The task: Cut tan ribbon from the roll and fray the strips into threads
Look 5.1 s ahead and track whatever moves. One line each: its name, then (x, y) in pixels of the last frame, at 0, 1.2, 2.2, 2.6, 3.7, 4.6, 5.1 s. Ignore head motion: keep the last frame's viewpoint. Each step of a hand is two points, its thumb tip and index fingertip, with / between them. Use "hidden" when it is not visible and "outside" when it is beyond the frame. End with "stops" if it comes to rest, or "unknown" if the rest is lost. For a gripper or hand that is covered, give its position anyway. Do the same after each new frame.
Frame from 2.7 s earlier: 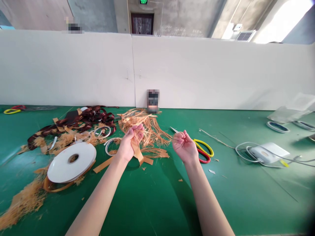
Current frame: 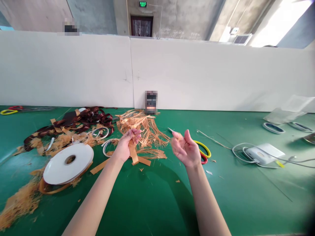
frayed tan ribbon strip: (132, 147) (134, 148) (139, 149) (139, 149) stops
left hand: (135, 131)/(135, 131) (137, 131)/(138, 133) (145, 135)/(149, 137) (145, 134)/(148, 135) (146, 135)/(150, 135) (140, 132)/(146, 130) (138, 131)/(143, 131)
right hand: (184, 130)/(171, 136) (171, 132)/(153, 157) (159, 141)/(163, 130) (166, 135)/(167, 142) (163, 139)/(166, 131) (173, 132)/(178, 145) (176, 134)/(174, 131)

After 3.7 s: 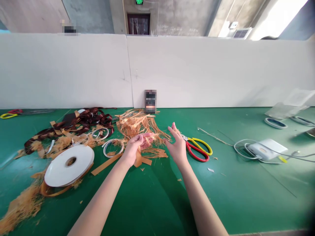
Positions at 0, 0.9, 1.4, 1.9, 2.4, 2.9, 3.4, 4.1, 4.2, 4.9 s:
frayed tan ribbon strip: (139, 149) (137, 148) (136, 148) (137, 150) (132, 146) (136, 147) (138, 150) (131, 146) (131, 146) (141, 150)
left hand: (146, 135)/(150, 134) (139, 131)/(145, 130) (138, 131)/(142, 130) (142, 133)/(147, 132) (132, 129)/(136, 127) (137, 131)/(140, 131) (140, 132)/(145, 132) (128, 127)/(129, 126) (127, 127)/(129, 126) (142, 133)/(145, 132)
right hand: (163, 138)/(165, 129) (173, 130)/(179, 144) (176, 133)/(174, 129) (174, 131)/(173, 143) (176, 133)/(178, 141) (172, 141)/(167, 143) (160, 138)/(163, 137) (177, 133)/(174, 138) (170, 136)/(169, 142) (152, 141)/(154, 151)

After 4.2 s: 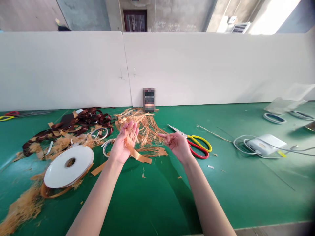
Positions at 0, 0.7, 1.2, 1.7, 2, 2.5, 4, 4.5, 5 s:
frayed tan ribbon strip: (130, 145) (141, 149) (147, 156) hidden hidden hidden (142, 132) (131, 126) (136, 131)
tuft of tan threads: hidden hidden hidden hidden hidden hidden hidden (187, 104) (171, 110)
left hand: (126, 126)/(128, 125) (141, 132)/(144, 130) (151, 142)/(158, 138) (147, 149)/(162, 136) (145, 145)/(156, 132) (147, 145)/(155, 133) (145, 121)/(150, 125) (134, 128)/(137, 126) (147, 135)/(169, 121)
right hand: (169, 134)/(168, 141) (151, 139)/(153, 150) (163, 133)/(155, 129) (159, 133)/(155, 124) (151, 140)/(152, 125) (152, 135)/(149, 124) (172, 122)/(176, 124) (189, 103)/(180, 105) (172, 119)/(158, 109)

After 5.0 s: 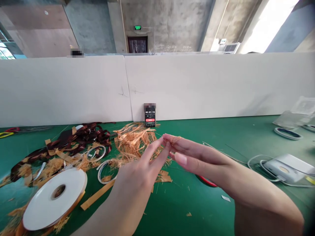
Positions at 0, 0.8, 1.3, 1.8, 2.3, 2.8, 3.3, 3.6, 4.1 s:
frayed tan ribbon strip: (134, 158) (147, 177) (136, 194) hidden hidden hidden hidden (156, 167) (154, 165)
tuft of tan threads: (173, 140) (176, 137) (177, 135) (180, 155) (180, 163) (178, 161) (175, 159) (193, 168) (215, 169)
left hand: (146, 164)/(171, 147) (160, 180)/(172, 165) (159, 167)/(173, 150) (165, 167)/(177, 154) (161, 169)/(176, 158) (161, 169)/(176, 157) (160, 172)/(174, 157) (146, 171)/(162, 156) (166, 165)/(168, 158)
right hand: (174, 154)/(158, 136) (179, 167)/(169, 168) (163, 151)/(168, 130) (181, 169)/(180, 152) (195, 174)/(184, 167) (186, 183)/(183, 162) (191, 178)/(182, 164) (208, 177)/(201, 174) (235, 152)/(262, 146)

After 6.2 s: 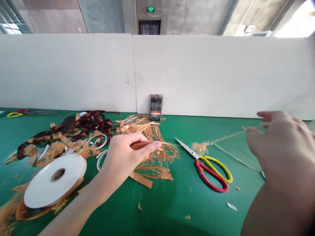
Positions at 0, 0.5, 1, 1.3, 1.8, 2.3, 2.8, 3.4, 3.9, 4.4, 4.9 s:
frayed tan ribbon strip: (148, 146) (144, 149) (139, 152) (130, 141) (131, 156) (131, 156) (138, 150) (140, 152) (137, 143) (132, 151) (133, 162)
tuft of tan threads: (200, 148) (200, 155) (201, 166) (201, 175) (208, 135) hidden hidden (204, 113) (187, 126) (174, 137) (185, 154)

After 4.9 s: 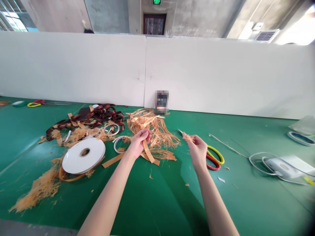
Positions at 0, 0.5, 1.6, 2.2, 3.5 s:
frayed tan ribbon strip: (146, 144) (148, 146) (144, 146) (145, 144) (159, 150)
tuft of tan threads: (188, 138) (194, 139) hidden (191, 136) (169, 147)
left hand: (149, 132)/(149, 131) (152, 136)/(152, 133) (149, 134)/(148, 132) (150, 135)/(149, 134) (166, 146)/(157, 132)
right hand: (185, 135)/(187, 142) (188, 136)/(182, 133) (187, 133)/(187, 145) (188, 133)/(189, 143) (172, 152)/(162, 141)

